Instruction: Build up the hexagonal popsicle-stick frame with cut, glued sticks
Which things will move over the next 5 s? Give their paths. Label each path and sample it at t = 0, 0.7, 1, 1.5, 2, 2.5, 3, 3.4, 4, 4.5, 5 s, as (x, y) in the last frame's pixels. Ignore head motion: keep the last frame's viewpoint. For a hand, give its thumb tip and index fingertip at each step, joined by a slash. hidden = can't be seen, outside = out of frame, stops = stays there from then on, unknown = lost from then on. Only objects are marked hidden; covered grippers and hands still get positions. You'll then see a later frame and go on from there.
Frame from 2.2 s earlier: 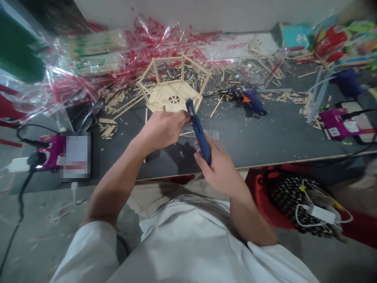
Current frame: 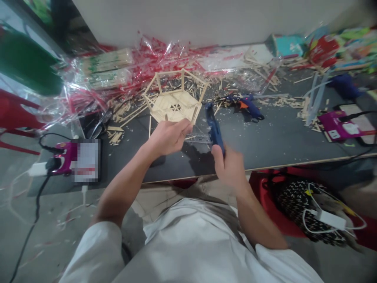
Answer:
blue-handled cutting pliers: (214, 130) (252, 132) stops
short wooden stick: (190, 124) (193, 127) (195, 129) (197, 131) (199, 136) (196, 132) (195, 130) (196, 127) (195, 128) (195, 130) (195, 133)
left hand: (186, 128)/(187, 133) (191, 129)/(193, 132) (193, 131)/(195, 130) (190, 133)/(195, 134) (189, 134)/(195, 138) (191, 133)/(191, 136) (187, 132)/(188, 134) (191, 130)/(191, 130) (187, 129)/(192, 128) (188, 131)/(190, 131) (185, 135)/(186, 138)
right hand: (214, 146)/(213, 154) (249, 142)/(259, 129) (224, 133)/(220, 130) (198, 133)/(202, 134) (201, 133)/(202, 137) (198, 130)/(197, 134) (198, 129)/(198, 132) (194, 129)/(198, 130) (198, 127)/(197, 132) (197, 129)/(196, 132) (199, 134)/(199, 137)

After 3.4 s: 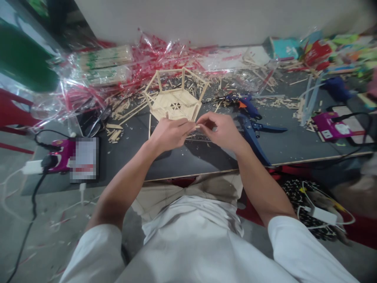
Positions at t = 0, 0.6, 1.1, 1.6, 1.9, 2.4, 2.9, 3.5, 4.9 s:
short wooden stick: (197, 126) (196, 126) (195, 128) (195, 132) (193, 130) (195, 131) (196, 133) (197, 131) (178, 109)
left hand: (192, 129)/(192, 128) (188, 127)/(193, 127) (188, 130)/(190, 130) (186, 133)/(186, 137) (188, 132)/(186, 135) (189, 133)/(186, 138) (189, 136)/(189, 140) (191, 132)/(191, 137) (177, 111)/(173, 106)
right hand: (195, 127)/(199, 129) (199, 126)/(197, 131) (198, 128)/(196, 131) (199, 133)/(199, 136) (197, 130)/(195, 131) (196, 131)/(198, 131) (198, 135)/(200, 134) (200, 128)/(202, 132) (189, 107)/(190, 109)

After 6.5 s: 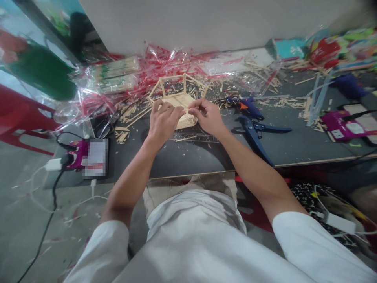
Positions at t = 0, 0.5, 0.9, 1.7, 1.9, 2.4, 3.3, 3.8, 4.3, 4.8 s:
blue glue gun with orange trigger: (247, 104) (247, 104) (244, 100) (238, 78) (220, 85) (213, 89) (212, 90) (220, 87) (221, 86) (223, 85)
short wooden stick: (184, 110) (186, 107) (172, 102) (164, 100) (164, 100) (167, 101) (171, 102) (173, 105) (183, 112) (183, 112)
left hand: (185, 112)/(182, 114) (184, 111)/(182, 114) (173, 104)/(174, 103) (166, 97)/(162, 100) (166, 97)/(163, 99) (168, 99)/(168, 100) (170, 100)/(168, 101) (174, 103)/(168, 103) (183, 119)/(183, 113) (185, 118)/(181, 114)
right hand: (189, 110)/(190, 110) (194, 106)/(192, 100) (230, 110)/(252, 98) (227, 93)/(235, 86) (210, 101)/(217, 95) (206, 105)/(210, 100) (204, 105)/(209, 99) (205, 104)/(214, 97) (213, 101)/(217, 97) (215, 99)/(218, 94)

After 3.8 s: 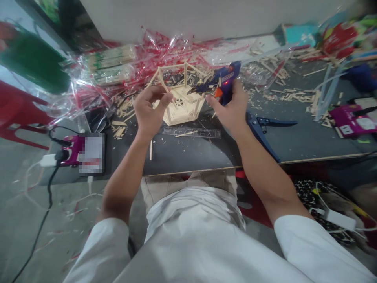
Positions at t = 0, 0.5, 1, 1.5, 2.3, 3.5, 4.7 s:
blue glue gun with orange trigger: (224, 77) (224, 76) (227, 75) (234, 72) (247, 93) stops
short wooden stick: (171, 97) (182, 105) (183, 105) (185, 103) (172, 98) (187, 48) (187, 87)
left hand: (173, 95)/(167, 95) (183, 113)/(183, 107) (185, 112)/(181, 108) (184, 110)/(182, 106) (173, 97)/(172, 99) (185, 66)/(184, 63) (188, 93)/(184, 99)
right hand: (207, 97)/(216, 88) (216, 92)/(219, 89) (217, 91)/(220, 85) (222, 88)/(227, 84) (208, 102)/(211, 94) (201, 102)/(200, 104) (194, 106)/(196, 110)

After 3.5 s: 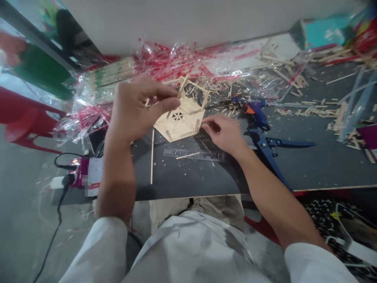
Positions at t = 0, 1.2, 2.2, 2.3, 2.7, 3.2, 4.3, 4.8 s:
short wooden stick: (182, 88) (186, 116) (181, 118) (180, 118) (179, 119) (188, 122) (187, 124) (178, 128)
left hand: (181, 106)/(180, 102) (186, 123)/(183, 127) (183, 127)/(181, 128) (184, 126)/(181, 128) (187, 129)/(182, 129) unknown
right hand: (203, 125)/(202, 125) (195, 129)/(197, 132) (195, 129)/(197, 132) (195, 128)/(196, 130) (195, 128)/(195, 127) (196, 127)/(197, 129) (187, 126)/(188, 125) (186, 124)/(190, 125)

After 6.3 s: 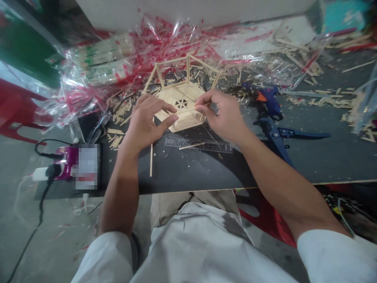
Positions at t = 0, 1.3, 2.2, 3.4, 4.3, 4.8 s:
short wooden stick: (185, 111) (185, 110) (186, 108) (191, 106) stops
left hand: (177, 116)/(175, 115) (177, 118)/(173, 113) (158, 98)/(162, 107) (183, 115)/(179, 109) (180, 114)/(182, 115) (183, 115)/(181, 114)
right hand: (194, 106)/(197, 109) (195, 106)/(195, 109) (198, 113)/(203, 105) (207, 107)/(209, 105) (208, 108)/(206, 109) (232, 79)/(222, 88)

